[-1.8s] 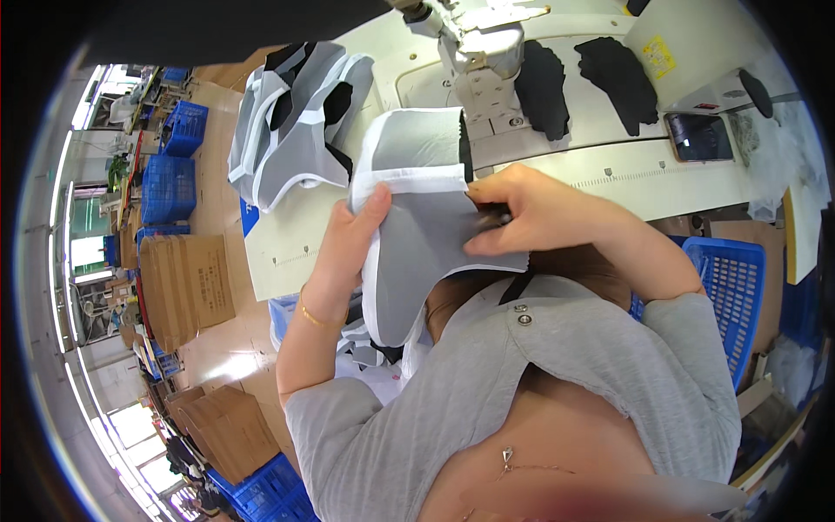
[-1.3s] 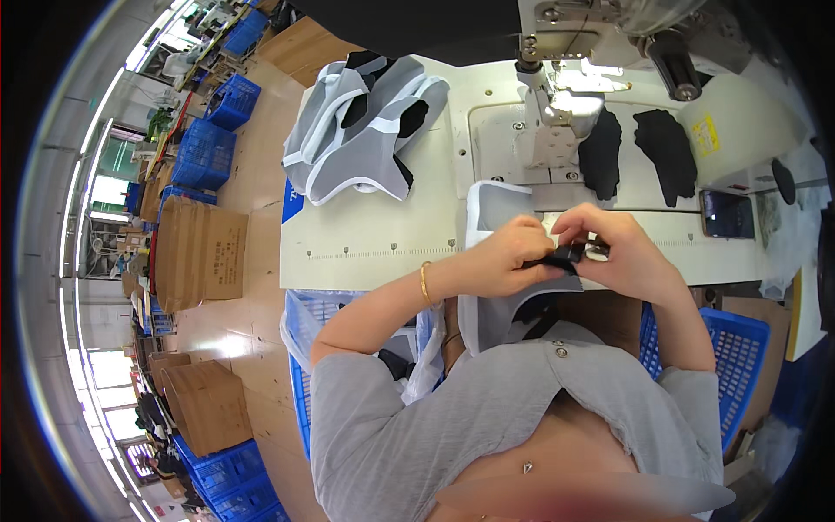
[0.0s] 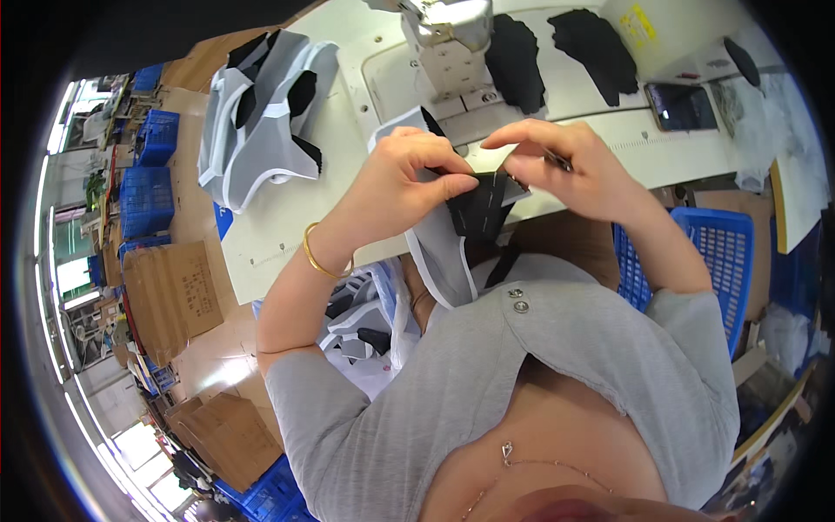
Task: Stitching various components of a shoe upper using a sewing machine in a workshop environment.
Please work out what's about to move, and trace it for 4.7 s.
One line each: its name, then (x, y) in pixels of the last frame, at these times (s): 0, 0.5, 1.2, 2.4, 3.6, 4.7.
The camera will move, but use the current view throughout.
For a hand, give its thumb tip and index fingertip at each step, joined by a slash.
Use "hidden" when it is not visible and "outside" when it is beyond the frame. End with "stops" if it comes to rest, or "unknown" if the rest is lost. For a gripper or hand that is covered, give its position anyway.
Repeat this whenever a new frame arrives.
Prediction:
grey shoe upper with white trim: (446, 215) (453, 221) (460, 220) (362, 81) (373, 80) (372, 70)
metal thread snips: (555, 159) (525, 167) (524, 181) (516, 34) stops
left hand: (468, 191)/(466, 182) (477, 199)/(469, 186) (466, 196)/(462, 185) (365, 12)/(389, 11) (404, 32)/(410, 23) (405, 25)/(409, 19)
right hand: (510, 172)/(496, 157) (500, 187)/(506, 176) (516, 188)/(512, 173) (454, 43)/(456, 61) stops

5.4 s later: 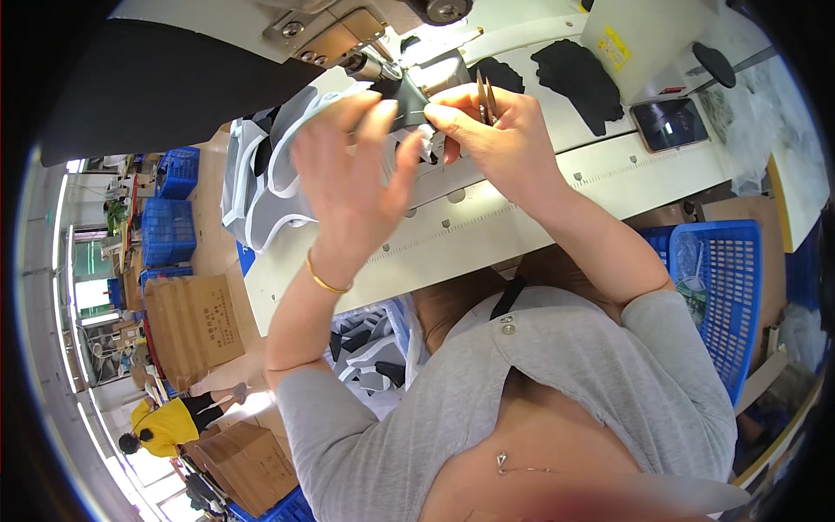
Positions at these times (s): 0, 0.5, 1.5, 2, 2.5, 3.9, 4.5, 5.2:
grey shoe upper with white trim: (365, 111) (357, 104) (349, 102) (335, 82) (333, 85) (342, 151) (448, 264) (463, 257)
metal thread snips: (485, 100) (473, 122) (457, 129) (439, 113) (438, 121) (507, 195) (471, 195) (473, 221)
left hand: (401, 131)/(388, 104) (411, 132)/(420, 104) (417, 132)/(410, 114) (394, 106)/(398, 92) (383, 125)/(400, 97) (319, 186)/(316, 169) (409, 192)/(423, 197) (426, 177)/(440, 185)
right hand: (432, 113)/(432, 126) (437, 135)/(452, 149) (422, 135)/(426, 153) (411, 123)/(408, 139) (407, 132)/(383, 123) (447, 196)/(434, 165) (461, 211)/(466, 188) (480, 230)/(487, 206)

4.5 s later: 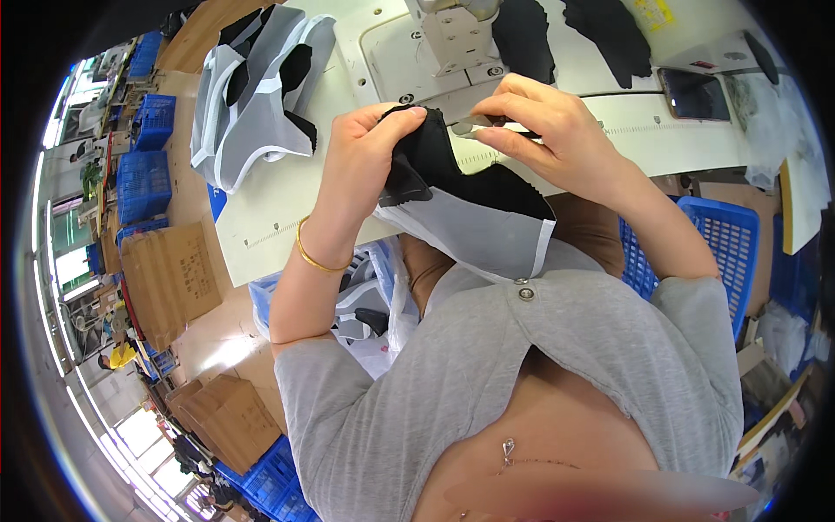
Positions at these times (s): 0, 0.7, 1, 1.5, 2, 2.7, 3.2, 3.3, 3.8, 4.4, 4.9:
grey shoe upper with white trim: (457, 202) (476, 195) (484, 188) (470, 168) (487, 173) hidden hidden hidden hidden hidden hidden
grey shoe upper with white trim: (267, 124) (267, 124) (267, 124) (267, 124) (267, 124) (267, 124) (316, 133) (388, 161) (411, 184) (450, 189) (460, 190)
metal thread snips: (493, 124) (491, 154) (513, 129) (528, 84) (462, 75) (498, 115) (510, 142) (454, 167) (473, 218) (595, 85) (606, 48)
black fabric lining piece: (611, 35) (611, 35) (611, 35) (611, 35) (611, 35) (611, 35) (611, 35) (611, 35) (611, 35) (611, 35) (602, 19)
left hand: (416, 114)/(431, 122) (439, 98)/(454, 110) (452, 93)/(451, 95) (421, 118)/(408, 108) (444, 131)/(440, 104) (333, 246)/(325, 231) (338, 166)/(340, 154) (375, 211)/(377, 194) (363, 181)/(388, 163) (445, 118)/(447, 137) (450, 115)/(450, 131)
right hand: (480, 140)/(486, 116) (498, 166)/(509, 139) (470, 139)/(485, 130) (492, 90)/(503, 64) (462, 102)/(477, 83) (471, 124)/(468, 117) (461, 139)/(456, 102) (440, 167)/(388, 122) (467, 219)/(463, 204) (609, 91)/(604, 71) (611, 53)/(612, 38)

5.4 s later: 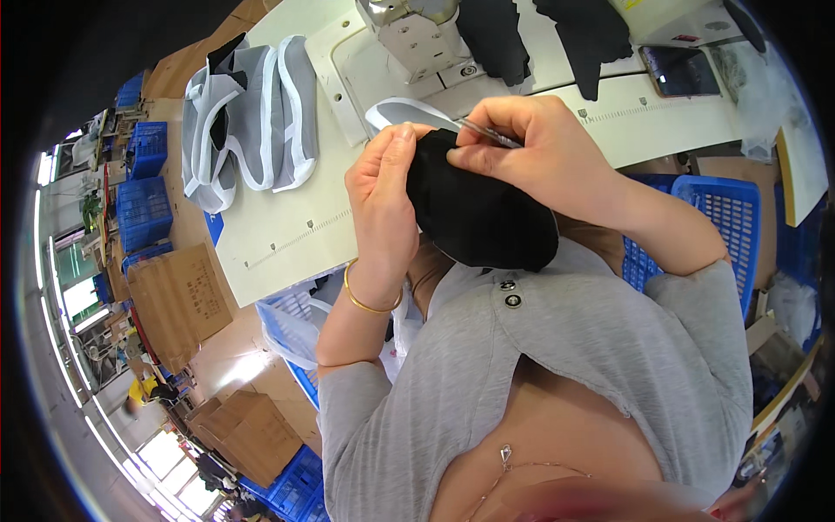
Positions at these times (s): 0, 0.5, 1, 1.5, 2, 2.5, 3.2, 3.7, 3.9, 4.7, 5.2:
grey shoe upper with white trim: (470, 202) (469, 203) (463, 197) (408, 166) (405, 149) (373, 142) (416, 146) (419, 146) (413, 144) (408, 113) (389, 102)
metal thread snips: (489, 133) (485, 132) (500, 126) (456, 45) (448, 12) (427, 24) (463, 56) (465, 60) (461, 49) outside (439, 10)
black fabric lining piece: (480, 193) (480, 194) (474, 187) (364, 78) (360, 52) (343, 50) (381, 63) (383, 61) (382, 58) (395, 39) (373, 40)
left hand: (406, 126)/(440, 137) (425, 141)/(429, 136) (410, 134)/(414, 131) (352, 23)/(354, 17) (343, 6)/outside (329, 12)/outside (374, 71)/(385, 41) (370, 71)/(383, 45) (366, 61)/(379, 31) (346, 30)/(344, 3) (331, 23)/(312, 3)
right hand: (461, 157)/(474, 156) (465, 155)/(472, 148) (472, 146)/(476, 139) (414, 50)/(445, 73) (407, 23)/(435, 49) (389, 29)/(425, 54) (435, 85)/(416, 62) (431, 89)/(415, 65) (426, 76)/(406, 58) (422, 24)/(409, 25) (415, 33)/(419, 15)

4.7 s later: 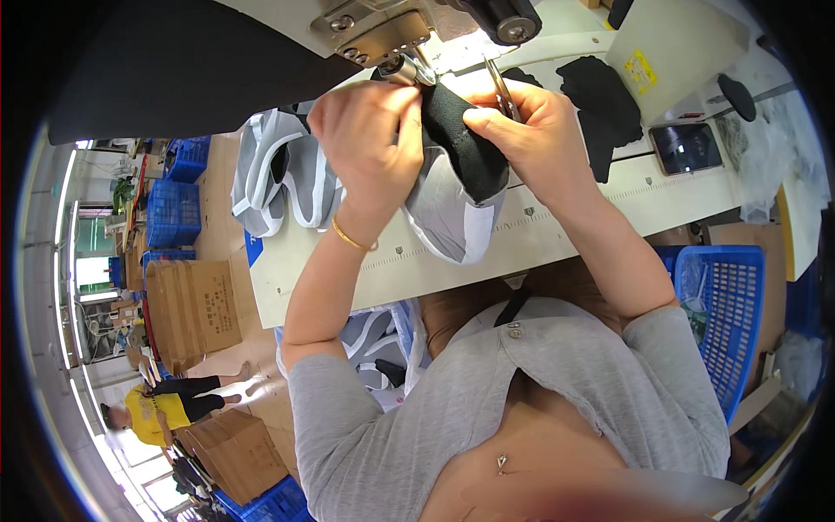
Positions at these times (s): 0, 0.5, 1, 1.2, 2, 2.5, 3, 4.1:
grey shoe upper with white trim: (450, 183) (433, 174) (446, 261) (451, 251) (440, 248) (443, 258) (468, 241) (464, 255)
metal thread snips: (502, 91) (487, 106) (561, 182) (505, 240) (531, 195) (483, 210) (539, 87) (505, 181)
black fabric lining piece: (450, 124) (432, 121) (490, 221) (478, 235) (451, 280) (466, 280) hidden hidden
black fabric lining piece: (521, 78) (521, 78) (521, 78) (521, 78) (521, 78) (521, 78) (524, 119) (476, 244)
left hand: (412, 108)/(415, 87) (399, 97)/(384, 73) (417, 225)/(424, 215) (461, 228)/(467, 203) (402, 227)/(412, 222) (419, 244)/(429, 234) (438, 199)/(436, 201) (440, 197)/(451, 197)
right hand: (473, 117)/(463, 114) (468, 124)/(471, 107) (526, 198)/(527, 169) (495, 239)/(484, 194) (500, 210)/(504, 195) (460, 224)/(465, 210) (531, 93)/(536, 77) (481, 200)/(488, 193)

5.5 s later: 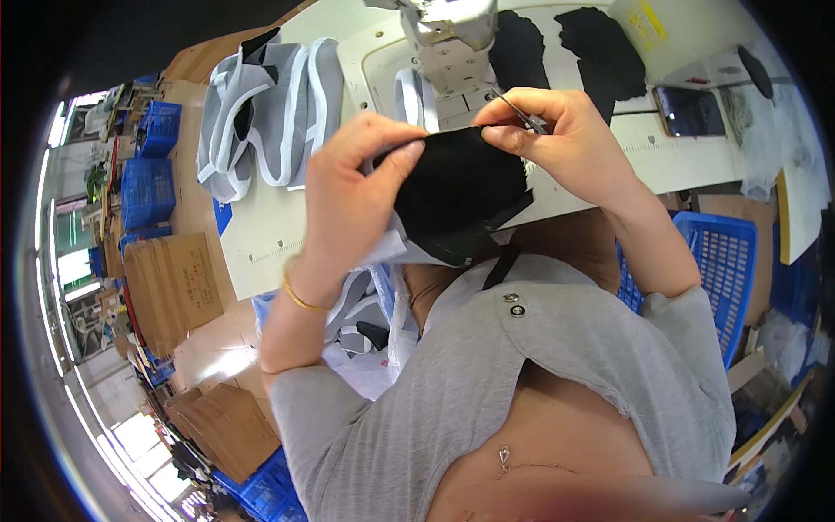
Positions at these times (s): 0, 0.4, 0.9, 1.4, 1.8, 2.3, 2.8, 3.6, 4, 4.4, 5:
grey shoe upper with white trim: (437, 202) (373, 100) (368, 80) (402, 62) (361, 69) (332, 59) (314, 45) (318, 21) (311, 22) (362, 56) (458, 202)
metal thread snips: (524, 115) (513, 61) (513, 43) (537, 42) (505, 43) (501, 83) (493, 74) (479, 67) (480, 67) (462, 92) (448, 114)
black fabric lining piece: (463, 183) (405, 85) (402, 57) (437, 45) (387, 47) (355, 43) (341, 25) (331, 7) (322, 10) (371, 50) (451, 168)
left hand: (416, 150)/(419, 138) (392, 37)/(397, 19) (343, 9)/outside (301, 43)/(273, 23) (207, 39)/(191, 33) (427, 83)/(436, 59) (394, 85)/(425, 42) (384, 56)/(405, 19) (384, 51)/(403, 19) (336, 19)/(319, 11) (411, 206)/(404, 195)
right hand: (488, 127)/(497, 129) (463, 78)/(466, 87) (460, 55)/(461, 63) (488, 44)/(487, 52) (461, 56)/(458, 66) (467, 85)/(436, 75) (463, 94)/(427, 52) (451, 79)/(415, 36) (451, 77)/(413, 36) (433, 104)/(404, 73) (432, 150)/(421, 122)

